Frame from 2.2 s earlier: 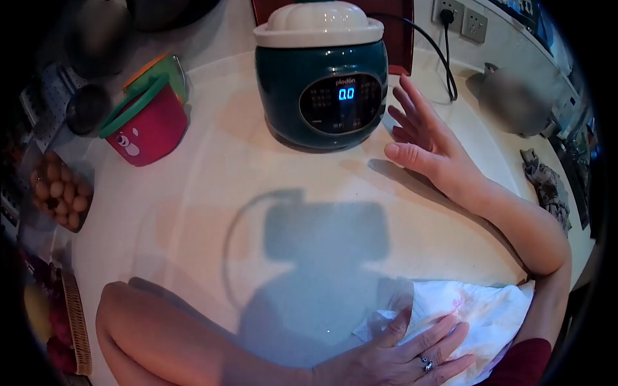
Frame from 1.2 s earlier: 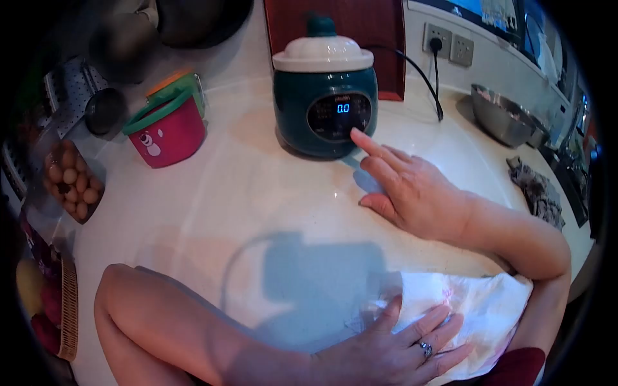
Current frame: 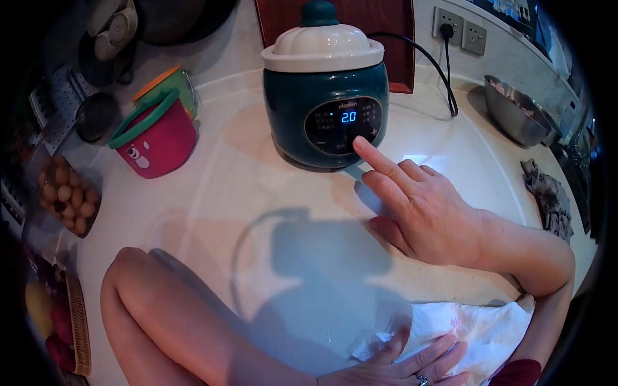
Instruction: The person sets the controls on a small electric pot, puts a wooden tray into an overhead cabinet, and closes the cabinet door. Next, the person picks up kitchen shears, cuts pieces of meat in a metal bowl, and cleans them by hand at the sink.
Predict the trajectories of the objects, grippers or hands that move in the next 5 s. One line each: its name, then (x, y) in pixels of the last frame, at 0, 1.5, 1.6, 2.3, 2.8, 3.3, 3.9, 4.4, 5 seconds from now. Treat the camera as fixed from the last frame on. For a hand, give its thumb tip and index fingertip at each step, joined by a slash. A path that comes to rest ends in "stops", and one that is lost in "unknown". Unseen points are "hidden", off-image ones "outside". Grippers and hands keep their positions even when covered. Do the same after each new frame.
teal electric pot with white lid: (325, 92) (325, 92) (325, 92) (325, 92) (327, 95) (328, 113) stops
white cloth with pink print: (459, 340) (462, 339) (432, 343) (173, 191) stops
left hand: outside/(465, 374) outside/(433, 363) (340, 384)/(388, 372) (262, 105)/(273, 72) (303, 127)/(292, 78) (284, 158)/(286, 99) (274, 147)/(283, 93) (275, 146)/(288, 91) (273, 146)/(288, 92)
right hand: (387, 224)/(377, 186) (389, 221)/(370, 191) (389, 222)/(371, 194) (388, 222)/(369, 194) (388, 222)/(376, 197) (398, 220)/(404, 216) (398, 225)/(402, 216) (395, 222)/(401, 216) (404, 221)/(402, 212)

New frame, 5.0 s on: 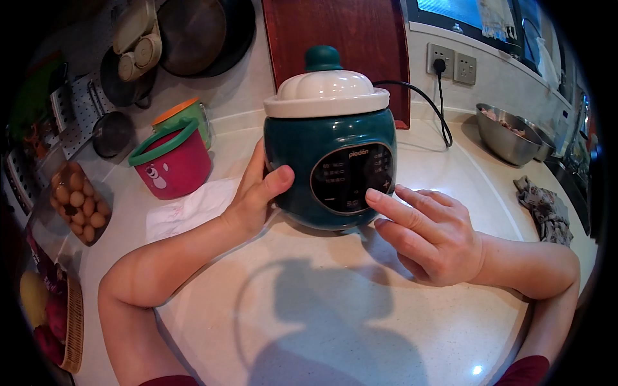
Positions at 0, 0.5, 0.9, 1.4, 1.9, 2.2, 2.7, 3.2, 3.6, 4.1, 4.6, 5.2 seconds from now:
right hand: (397, 235)/(393, 225) (388, 238)/(391, 229) (391, 241)/(396, 230) (388, 249)/(391, 230) (391, 242)/(395, 231) (381, 255)/(390, 234) (382, 254)/(390, 235) (383, 253)/(393, 235) (384, 253)/(394, 235) (386, 249)/(393, 229) (388, 232)/(387, 223) (387, 230)/(389, 221)

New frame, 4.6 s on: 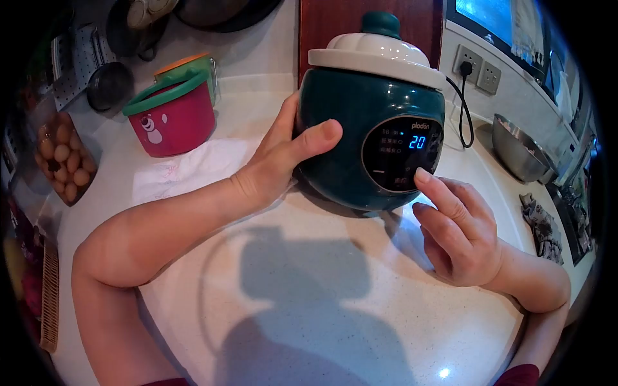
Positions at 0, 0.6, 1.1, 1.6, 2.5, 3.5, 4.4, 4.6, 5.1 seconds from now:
right hand: (421, 223)/(426, 213) (420, 221)/(428, 212) (429, 219)/(427, 211) (430, 219)/(428, 216) (429, 218)/(428, 219) (427, 219)/(427, 218) (439, 218)/(429, 214) (441, 220)/(428, 215) (431, 219)/(428, 220)

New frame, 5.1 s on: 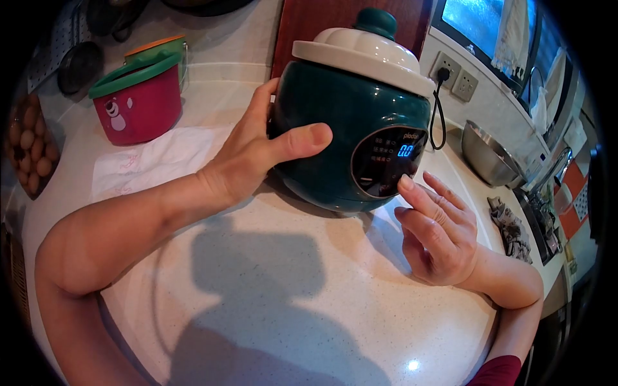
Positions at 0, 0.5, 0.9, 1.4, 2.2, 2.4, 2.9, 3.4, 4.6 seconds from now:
left hand: (329, 138)/(294, 91) (329, 134)/(295, 89) (327, 135)/(295, 89) (337, 129)/(316, 88) (331, 129)/(298, 86) unknown
right hand: (407, 220)/(405, 221) (416, 221)/(415, 218) (418, 219)/(417, 216) (409, 226)/(416, 218) (424, 222)/(425, 221) (423, 221)/(424, 220) (420, 220)/(419, 220) (421, 223)/(421, 222) (396, 244)/(409, 244)

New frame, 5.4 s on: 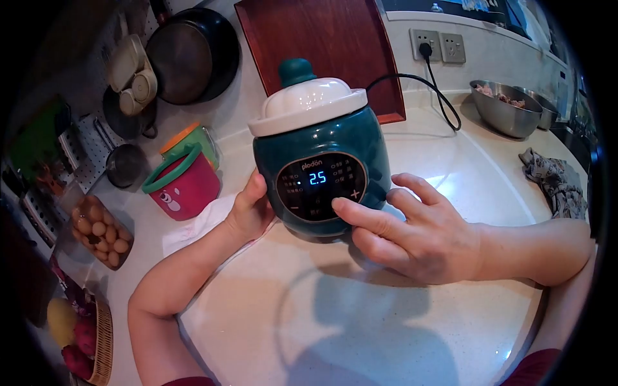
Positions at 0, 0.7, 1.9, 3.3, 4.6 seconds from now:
right hand: (373, 252)/(374, 239) (371, 259)/(368, 242) (384, 260)/(378, 243) stops

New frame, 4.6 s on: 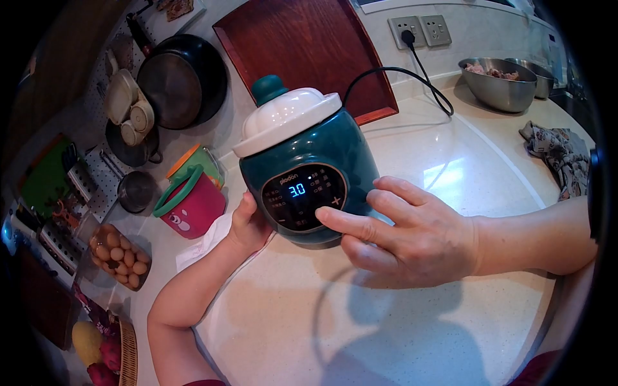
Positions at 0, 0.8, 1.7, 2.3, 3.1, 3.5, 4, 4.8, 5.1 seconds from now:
teal electric pot with white lid: (304, 162) (304, 165) (302, 167) (307, 170) (310, 170) (311, 166) (313, 160) (320, 158) (316, 151)
left hand: (244, 194)/(285, 164) (245, 193)/(281, 160) (257, 191)/(279, 154) (264, 203)/(276, 155) (270, 211)/(274, 157) (280, 214)/(275, 157) (283, 228)/(273, 160) (277, 223)/(280, 154) (264, 200)/(274, 138)
right hand: (370, 263)/(367, 245) (366, 262)/(367, 245) (371, 216)/(369, 141) (377, 215)/(371, 142) (377, 215)/(372, 143) (381, 211)/(376, 141) (385, 203)/(382, 137) (381, 171)/(384, 139) (378, 169)/(384, 141)

